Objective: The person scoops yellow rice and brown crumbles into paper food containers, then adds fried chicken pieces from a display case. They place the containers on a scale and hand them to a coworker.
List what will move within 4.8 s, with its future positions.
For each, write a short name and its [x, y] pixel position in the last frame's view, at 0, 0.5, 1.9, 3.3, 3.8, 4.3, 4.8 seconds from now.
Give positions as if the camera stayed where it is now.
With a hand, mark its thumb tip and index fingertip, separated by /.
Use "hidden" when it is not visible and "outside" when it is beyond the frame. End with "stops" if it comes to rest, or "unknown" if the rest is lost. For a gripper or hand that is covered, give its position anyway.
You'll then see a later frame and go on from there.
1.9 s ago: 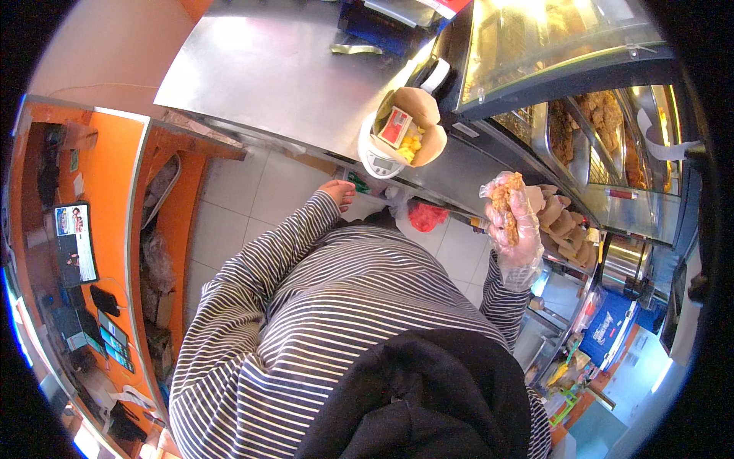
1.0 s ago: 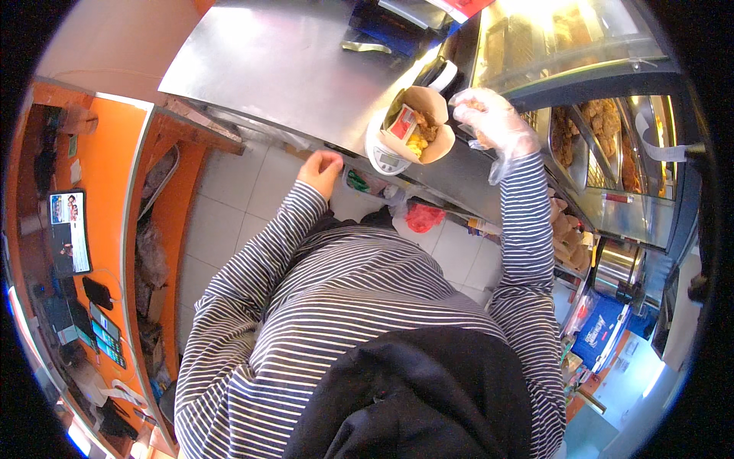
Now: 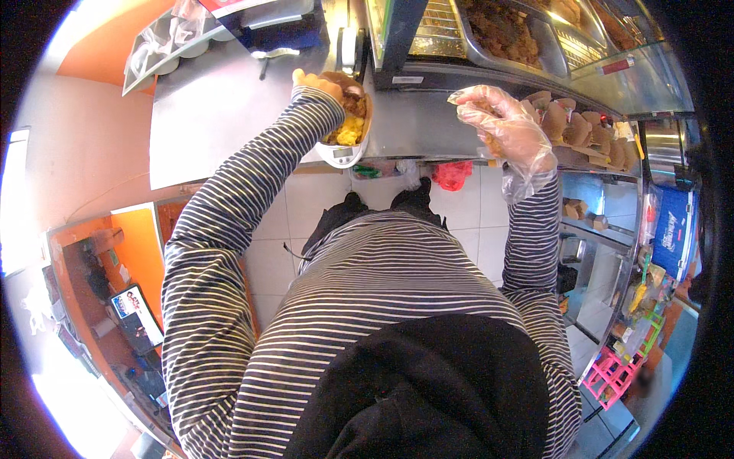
brown paper food container: [343, 111] [338, 112] [332, 113] [329, 111] [306, 113] [228, 106] [225, 98]
handful of fried chicken pieces: [490, 135] [411, 112] [338, 116] [338, 108] [316, 107] [266, 98] [229, 92]
left hand: [342, 114]/[329, 98] [314, 104]/[308, 92] [268, 176]/[262, 180] [322, 133]/[315, 139] [279, 145]/[288, 140] [221, 138]/[223, 132] [231, 126]/[224, 126]
right hand: [465, 109]/[460, 102] [376, 91]/[372, 88] [349, 95]/[350, 92] [512, 41]/[510, 24] [602, 115]/[598, 109] [551, 137]/[542, 143] [527, 155]/[532, 140]

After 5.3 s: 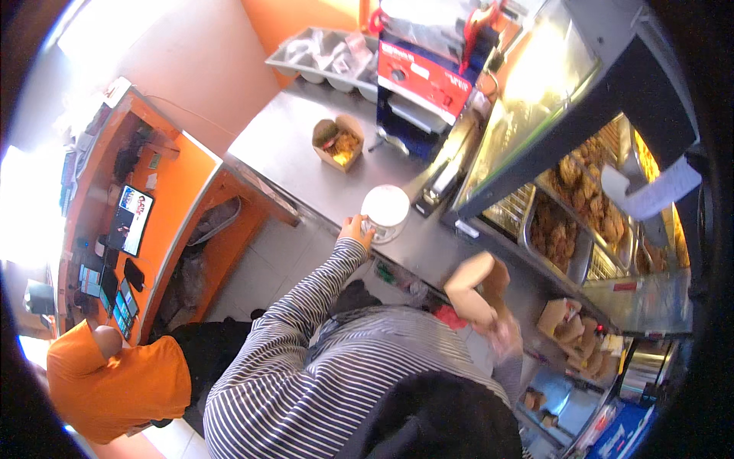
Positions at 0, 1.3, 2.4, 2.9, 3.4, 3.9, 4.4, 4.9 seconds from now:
brown paper food container: [478, 288] [392, 198] stops
handful of fried chicken pieces: hidden hidden hidden [540, 231] [568, 251] [393, 194] stops
left hand: [373, 232]/[363, 217] [491, 280]/[492, 279] [402, 251]/[394, 250] [523, 276]/[508, 248] [419, 267]/[419, 261] [343, 264]/[347, 261] [317, 244]/[321, 244] [350, 233]/[353, 235]
right hand: [490, 322]/[491, 306] [543, 281]/[553, 272] [529, 262]/[535, 221] [539, 242]/[537, 218] [566, 263]/[566, 249] [397, 204]/[395, 191] [456, 204]/[452, 191] [422, 211]/[423, 204]

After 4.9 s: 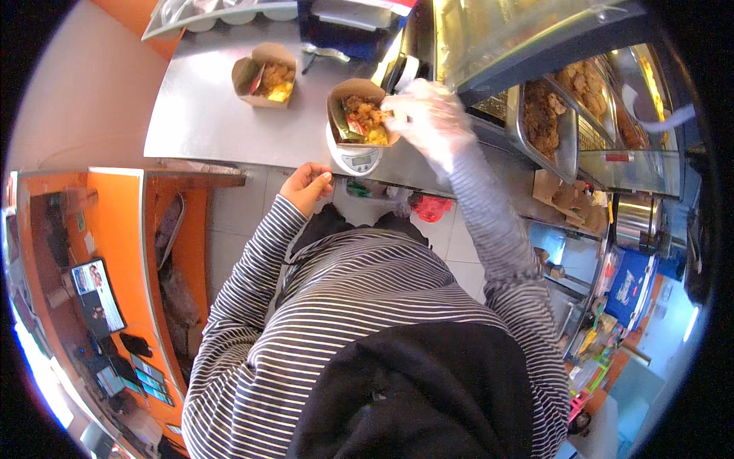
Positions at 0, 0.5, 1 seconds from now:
small fried chicken piece: [382, 116] [398, 104] hidden
left hand: [327, 176]/[329, 175] [313, 198]/[315, 198] [319, 179]/[320, 179]
right hand: [406, 122]/[404, 113] [410, 116]/[418, 100] [587, 150]/[593, 139]

